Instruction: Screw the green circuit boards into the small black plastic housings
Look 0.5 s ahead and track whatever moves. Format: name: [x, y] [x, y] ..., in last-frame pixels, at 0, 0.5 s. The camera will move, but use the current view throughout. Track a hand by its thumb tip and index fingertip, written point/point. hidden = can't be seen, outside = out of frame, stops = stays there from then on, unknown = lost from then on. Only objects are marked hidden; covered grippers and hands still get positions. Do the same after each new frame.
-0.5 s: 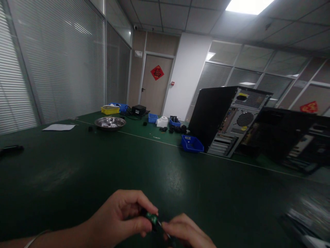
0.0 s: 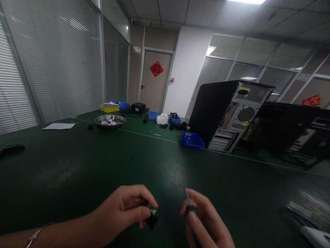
small black plastic housing with green circuit board: [151, 216] [144, 236]
left hand: [153, 217]/[157, 214] outside

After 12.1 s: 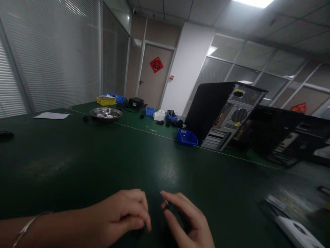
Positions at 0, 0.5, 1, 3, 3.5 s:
small green-handled screwdriver: [171, 209] [171, 209] [165, 228] hidden hidden
small black plastic housing with green circuit board: [139, 224] [139, 219] [142, 230] [121, 143] [121, 143]
left hand: [145, 221]/[152, 235] [148, 234]/[152, 226] outside/[148, 232] [124, 141]/[127, 141] [123, 140]/[127, 142]
right hand: [169, 213]/[161, 194] [167, 214]/[163, 208] outside/[158, 233] unknown

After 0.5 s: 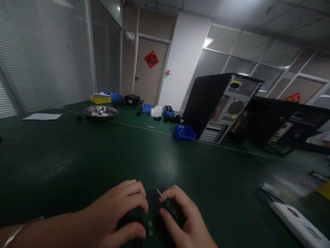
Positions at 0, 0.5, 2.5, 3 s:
small green-handled screwdriver: [168, 205] [163, 224] hidden hidden
small black plastic housing with green circuit board: [135, 218] [139, 228] [115, 141] [115, 141]
left hand: [145, 232]/[149, 224] outside/[145, 229] [117, 140]/[121, 139] [117, 139]/[121, 140]
right hand: [165, 210]/[160, 204] [161, 247]/[156, 229] unknown

